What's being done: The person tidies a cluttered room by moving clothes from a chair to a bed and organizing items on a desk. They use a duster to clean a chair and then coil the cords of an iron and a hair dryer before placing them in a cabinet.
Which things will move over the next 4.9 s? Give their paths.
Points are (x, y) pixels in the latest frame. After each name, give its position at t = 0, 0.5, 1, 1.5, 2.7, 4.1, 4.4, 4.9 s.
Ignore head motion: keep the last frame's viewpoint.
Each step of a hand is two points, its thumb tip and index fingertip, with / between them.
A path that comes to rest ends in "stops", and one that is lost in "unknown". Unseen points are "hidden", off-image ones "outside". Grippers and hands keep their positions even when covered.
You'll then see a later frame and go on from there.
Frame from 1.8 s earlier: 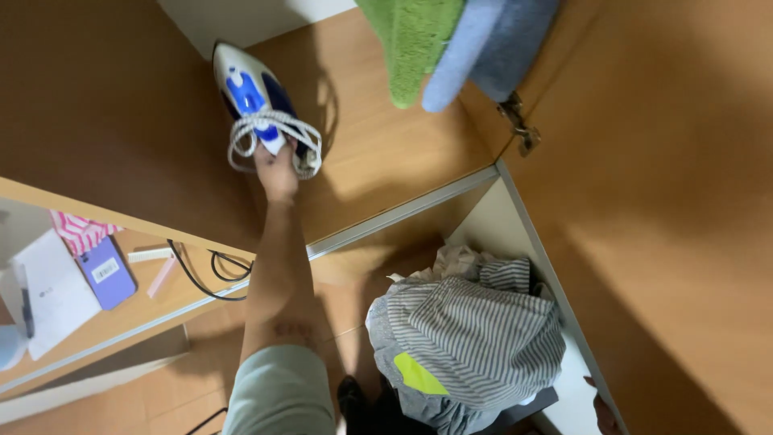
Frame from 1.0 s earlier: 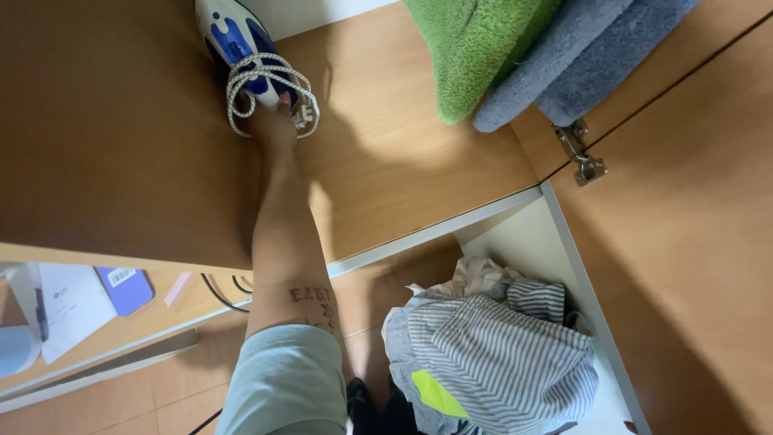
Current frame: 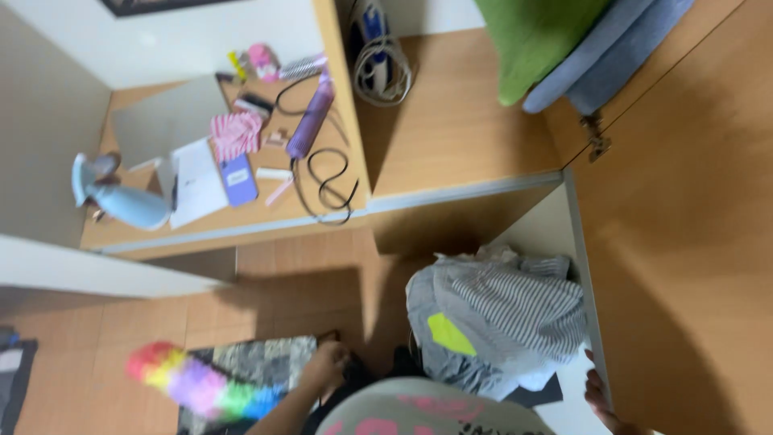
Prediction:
wooden cabinet door: (686, 242) (646, 294) (521, 245) (482, 151) (458, 149) stops
purple hair dryer with black cord: (312, 117) (312, 117) (312, 117) (312, 117) (312, 117) (321, 113) (307, 102) (300, 111)
left hand: (345, 357)/(344, 352) (283, 409)/(276, 409) outside outside outside (283, 361)/(281, 361) (257, 312)/(258, 307) (286, 186)/(290, 187)
right hand: (610, 400)/(576, 392) (571, 359)/(553, 360) (447, 292)/(439, 296) (417, 245)/(410, 253) (411, 293)/(416, 300) (321, 146)/(329, 145) (319, 156)/(326, 145) (321, 185)/(330, 163)

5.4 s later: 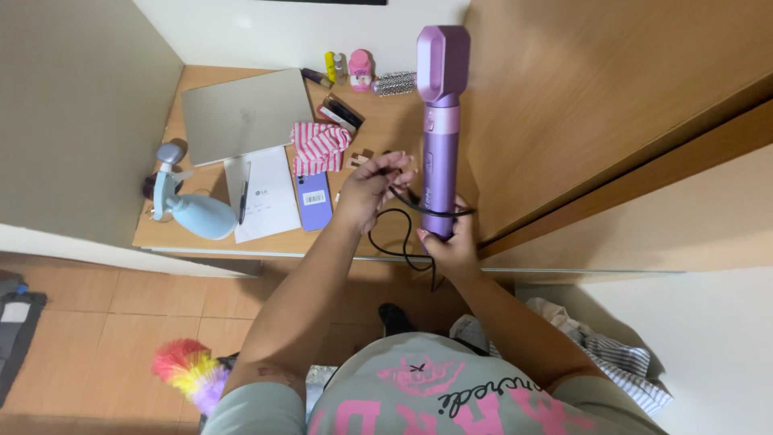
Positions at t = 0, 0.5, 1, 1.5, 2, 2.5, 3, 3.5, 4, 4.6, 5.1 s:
purple hair dryer with black cord: (440, 135) (397, 174) (244, 288) (219, 265) (199, 309) (152, 346) (102, 362) (212, 349) (175, 370) (186, 356) (214, 341)
left hand: (392, 174)/(399, 155) (358, 263)/(356, 220) (322, 298)/(318, 275) (283, 271)/(284, 256) (260, 300)/(255, 275) (200, 316)/(207, 296) (170, 347)/(161, 320) (253, 384)/(263, 334) (244, 392)/(231, 345) (266, 373)/(251, 319) (282, 366)/(275, 324)
right hand: (421, 231)/(444, 193) (415, 286)/(419, 229) (354, 338)/(339, 280) (350, 286)/(344, 261) (344, 306)/(331, 283) (330, 313)/(318, 305) (375, 324)/(372, 316) (301, 298)/(289, 289) (294, 283)/(288, 267) (274, 283)/(276, 284) (291, 312)/(246, 281)

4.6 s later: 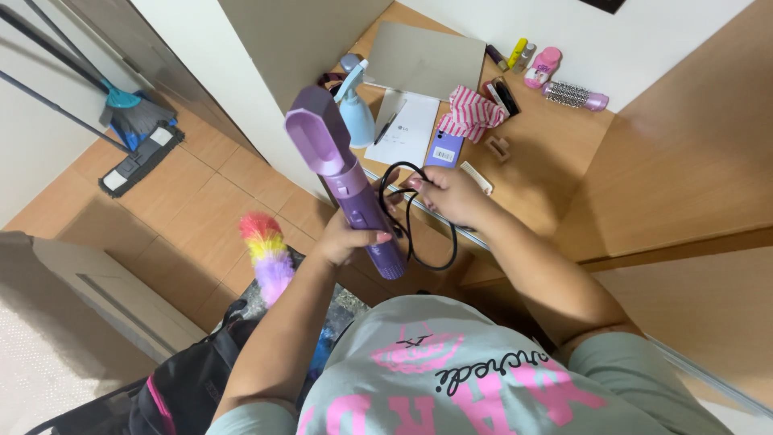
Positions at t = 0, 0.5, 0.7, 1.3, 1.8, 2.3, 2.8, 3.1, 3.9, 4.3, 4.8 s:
purple hair dryer with black cord: (349, 187) (373, 189) (369, 192) (345, 190) (347, 193) (299, 171) (289, 164) (303, 160) (219, 154) (315, 176) (333, 184)
left hand: (387, 241)/(392, 197) (399, 245)/(407, 212) (392, 243)/(401, 212) (380, 242)/(387, 208) (381, 245)/(386, 213) (348, 220)/(353, 188) (336, 211)/(344, 182) (341, 221)/(357, 185) (260, 222)/(289, 188) (336, 232)/(349, 199) (364, 231)/(367, 200)
right hand: (413, 185)/(410, 189) (409, 217)/(391, 172) (411, 223)/(400, 174) (422, 224)/(415, 221) (398, 245)/(400, 198) (440, 244)/(448, 200) (431, 250)/(440, 222) (405, 283)/(394, 266) (420, 290)/(416, 286) (434, 207)/(423, 205) (420, 197)/(390, 202)

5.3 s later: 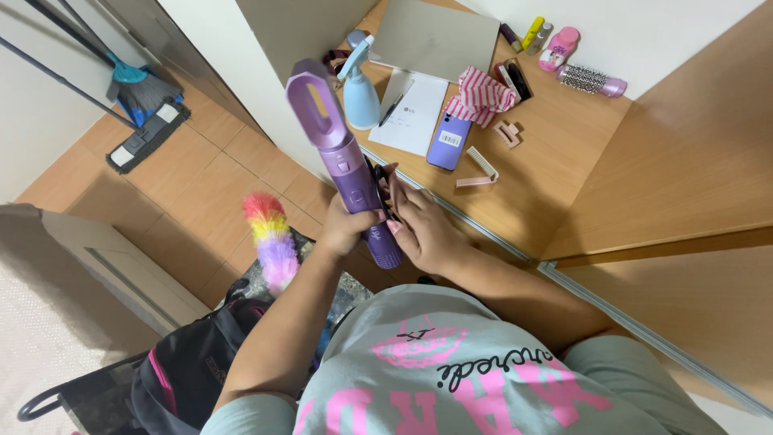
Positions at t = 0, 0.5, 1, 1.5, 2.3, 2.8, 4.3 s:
purple hair dryer with black cord: (345, 167) (330, 175) (246, 145) (327, 166) (255, 146) (285, 159) (374, 184)
left hand: (380, 216)/(383, 183) (364, 211)/(372, 185) (282, 208)/(306, 175) (363, 223)/(371, 184) (311, 183)/(316, 154) (303, 228)/(328, 195) (390, 238)/(387, 192)
right hand: (391, 225)/(393, 178) (409, 216)/(416, 191) (446, 273)/(443, 279) (420, 190)/(408, 186) (431, 242)/(425, 247) (512, 200)/(493, 192) (419, 186)/(413, 184)

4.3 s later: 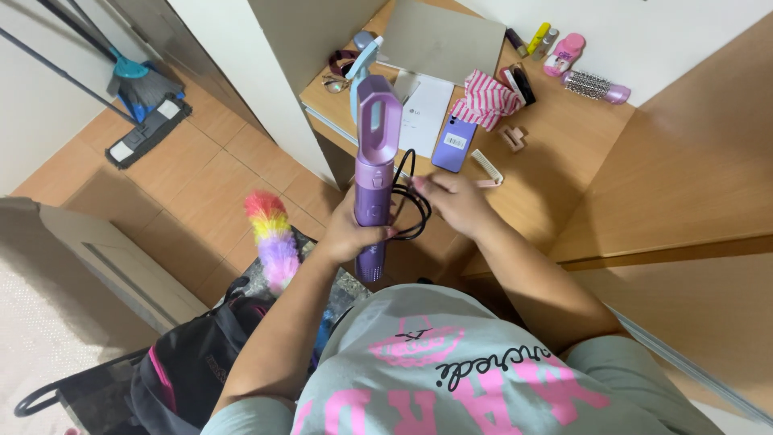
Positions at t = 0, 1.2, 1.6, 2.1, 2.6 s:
purple hair dryer with black cord: (374, 181) (400, 196) (405, 199) (418, 198) (416, 195)
left hand: (390, 235)/(388, 190) (406, 242)/(406, 217) (412, 246)/(412, 222) (424, 244)/(419, 225) (422, 245)/(424, 222)
right hand: (419, 184)/(413, 183) (402, 180)/(410, 133) (405, 180)/(418, 136) (441, 168)/(431, 137) (419, 175)/(432, 135)

